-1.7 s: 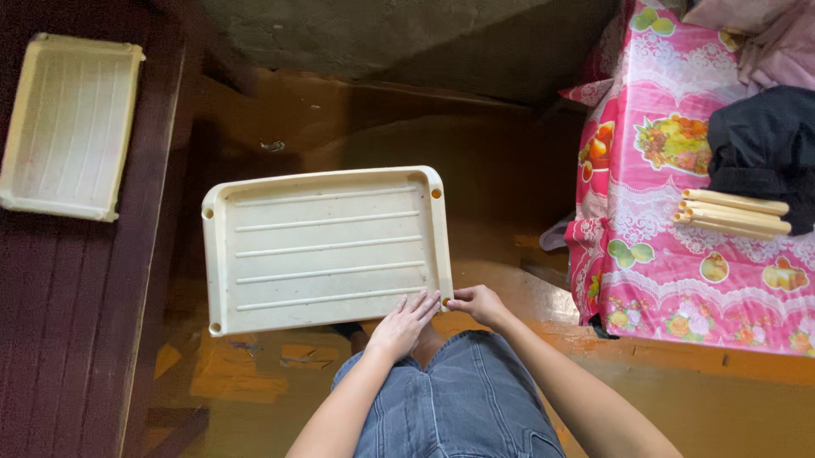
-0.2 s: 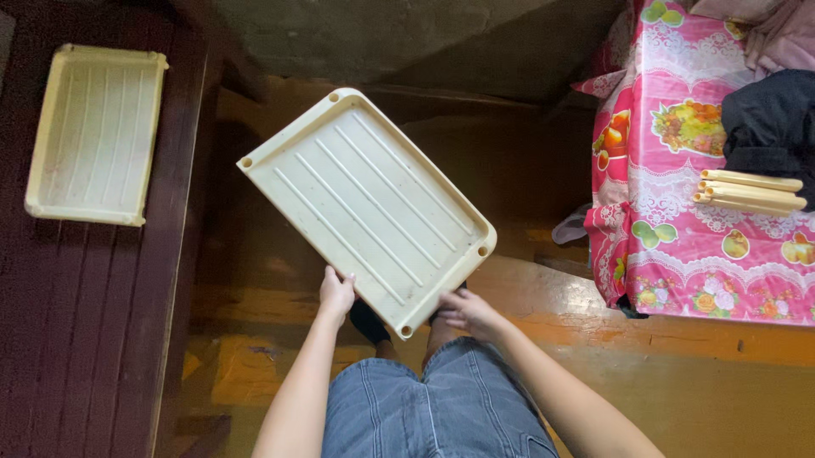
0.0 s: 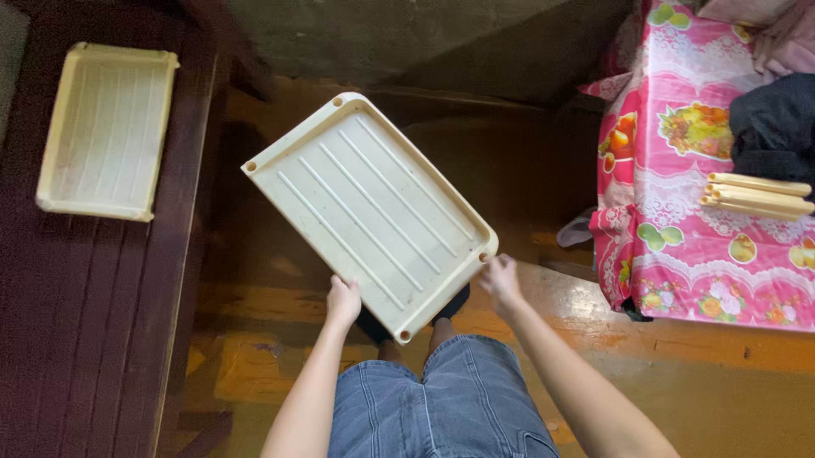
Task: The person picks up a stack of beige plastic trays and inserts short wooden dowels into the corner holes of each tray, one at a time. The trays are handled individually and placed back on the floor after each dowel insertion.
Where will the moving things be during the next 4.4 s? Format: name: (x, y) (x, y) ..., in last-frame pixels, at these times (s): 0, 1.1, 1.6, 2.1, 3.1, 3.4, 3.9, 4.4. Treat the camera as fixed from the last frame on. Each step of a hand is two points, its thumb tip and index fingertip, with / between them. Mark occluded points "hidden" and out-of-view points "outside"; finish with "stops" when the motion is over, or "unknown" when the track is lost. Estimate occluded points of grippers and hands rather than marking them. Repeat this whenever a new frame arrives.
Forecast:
beige plastic tiered tray rack: (371, 215) (372, 225) (393, 212) (397, 208) stops
left hand: (358, 278)/(339, 274) (351, 326)/(341, 320) (330, 300)/(319, 292) (330, 315)/(325, 310) stops
right hand: (486, 257)/(494, 256) (465, 293)/(464, 294) (454, 304)/(454, 302) (472, 293)/(473, 294) (366, 311)/(372, 302) (347, 320)/(355, 311) (345, 315)/(352, 307) (368, 300)/(381, 300)

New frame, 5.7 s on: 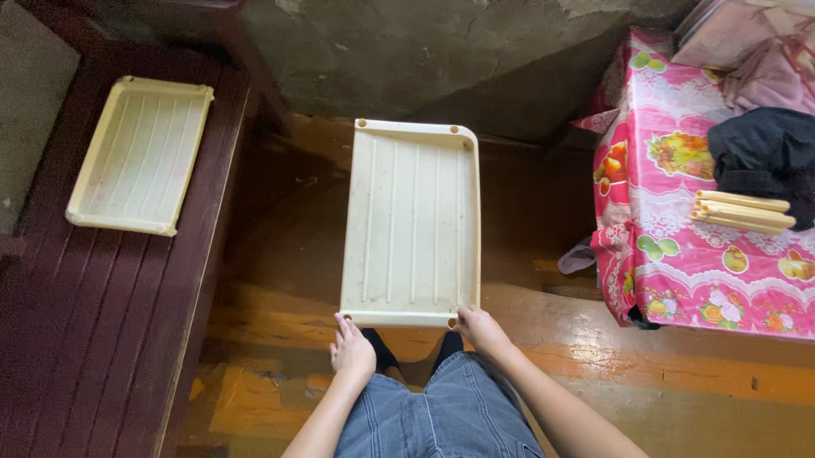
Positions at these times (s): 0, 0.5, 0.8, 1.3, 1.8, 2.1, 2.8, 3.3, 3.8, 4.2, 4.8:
beige plastic tiered tray rack: (413, 223) (412, 220) (411, 223) (405, 237) stops
left hand: (361, 334)/(342, 310) (352, 360)/(343, 313) (375, 320)/(361, 304) (457, 331)/(471, 311) (465, 449)/(483, 422) outside outside outside outside outside (757, 259)/(756, 256)
right hand: (454, 327)/(461, 321) (452, 326)/(460, 318) (460, 306)/(458, 308) (545, 307)/(518, 297) (580, 446)/(546, 428) outside outside outside outside outside outside

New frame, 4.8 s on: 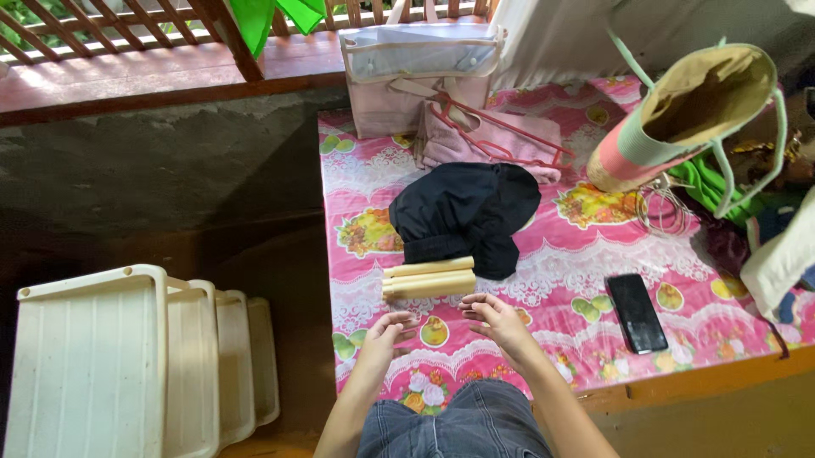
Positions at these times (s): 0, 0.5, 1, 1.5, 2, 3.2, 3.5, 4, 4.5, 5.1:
short beige dowel: (429, 281) (429, 281) (436, 287) (437, 284) (436, 289) (444, 324) (435, 356) outside outside outside
left hand: (398, 325)/(409, 318) (396, 307)/(385, 299) (397, 305)/(383, 296) (399, 304)/(388, 294) (399, 307)/(393, 296) (380, 344)/(383, 339) (381, 385)/(382, 377) outside outside outside
right hand: (477, 305)/(466, 303) (481, 295)/(486, 282) (477, 296)/(481, 280) (476, 296)/(480, 281) (477, 297)/(479, 283) (504, 297)/(496, 288) (482, 313)/(470, 306) (423, 420)/(413, 407) outside outside

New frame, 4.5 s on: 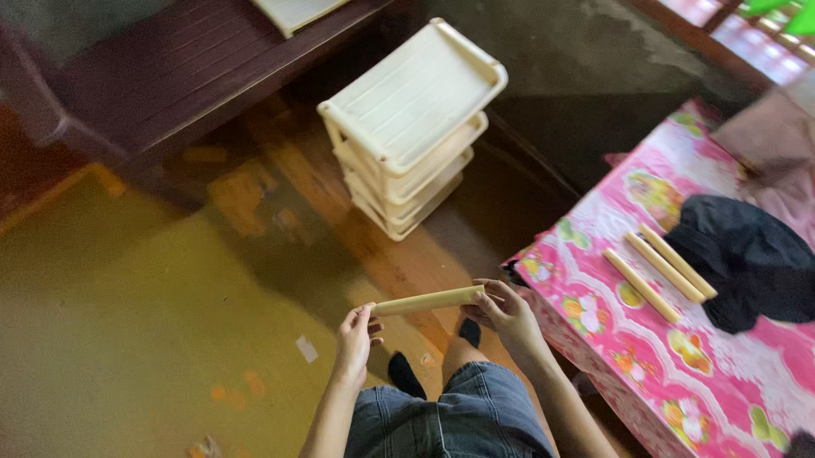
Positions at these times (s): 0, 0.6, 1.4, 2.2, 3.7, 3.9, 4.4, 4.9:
short beige dowel: (428, 302) (376, 216) (366, 154) (371, 130) (366, 128) (360, 128) (359, 130) (361, 136)
left hand: (364, 308)/(376, 308) (329, 243)/(339, 240) (342, 178)/(346, 177) (366, 147)/(379, 147) (357, 139)/(369, 142) (358, 140)/(368, 141) (354, 140)/(366, 142) (353, 144)/(367, 146)
right hand: (482, 294)/(473, 287) (410, 195)/(407, 190) (366, 124)/(374, 116) (367, 111)/(377, 103) (361, 113)/(369, 102) (353, 116)/(358, 103) (356, 124)/(355, 109) (345, 128)/(352, 118)

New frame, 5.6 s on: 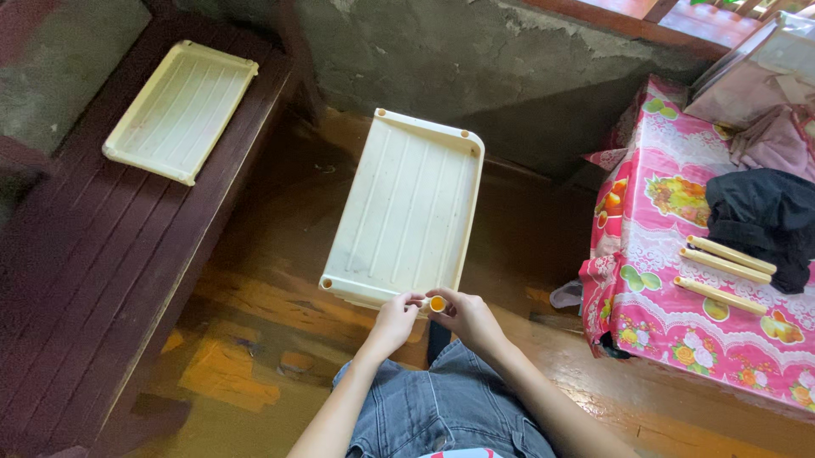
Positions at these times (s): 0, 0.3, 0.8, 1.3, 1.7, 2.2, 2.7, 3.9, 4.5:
left hand: (415, 305)/(421, 297) (416, 306)/(422, 299) (417, 307)/(421, 299) (416, 308)/(422, 300) (417, 307)/(423, 301) (420, 321)/(426, 301) (420, 318)/(427, 299) (420, 318)/(424, 302) (426, 321)/(434, 297)
right hand: (430, 315)/(430, 295) (425, 313)/(430, 298) (423, 311)/(428, 300) (433, 318)/(428, 299) (426, 313)/(431, 301) (433, 319)/(428, 300) (432, 319)/(430, 299) (435, 318)/(427, 300) (431, 323)/(452, 299)

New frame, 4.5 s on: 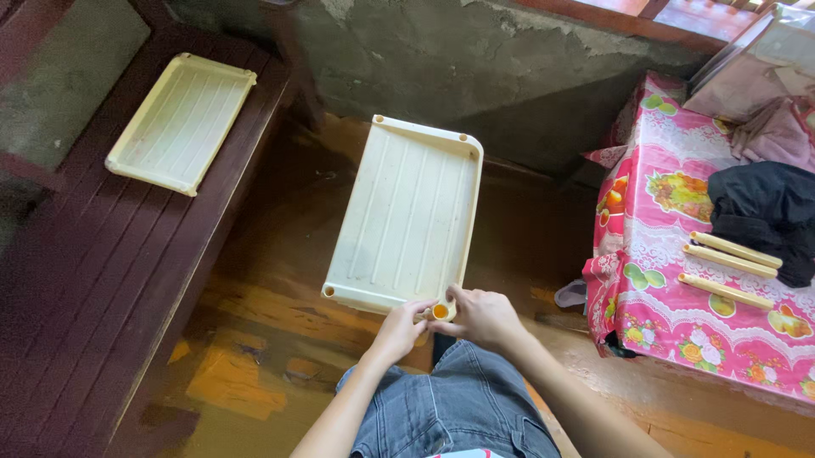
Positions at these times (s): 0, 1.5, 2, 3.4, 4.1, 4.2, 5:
left hand: (427, 324)/(434, 300) (432, 321)/(436, 299) (428, 321)/(436, 299) (419, 325)/(428, 304) (407, 316)/(422, 305) (406, 325)/(421, 315) (530, 430)/(547, 419)
right hand: (430, 326)/(452, 302) (421, 313)/(448, 312) (426, 322)/(446, 307) (433, 319)/(426, 303) (442, 320)/(445, 296) (450, 326)/(450, 304) (585, 445)/(570, 427)

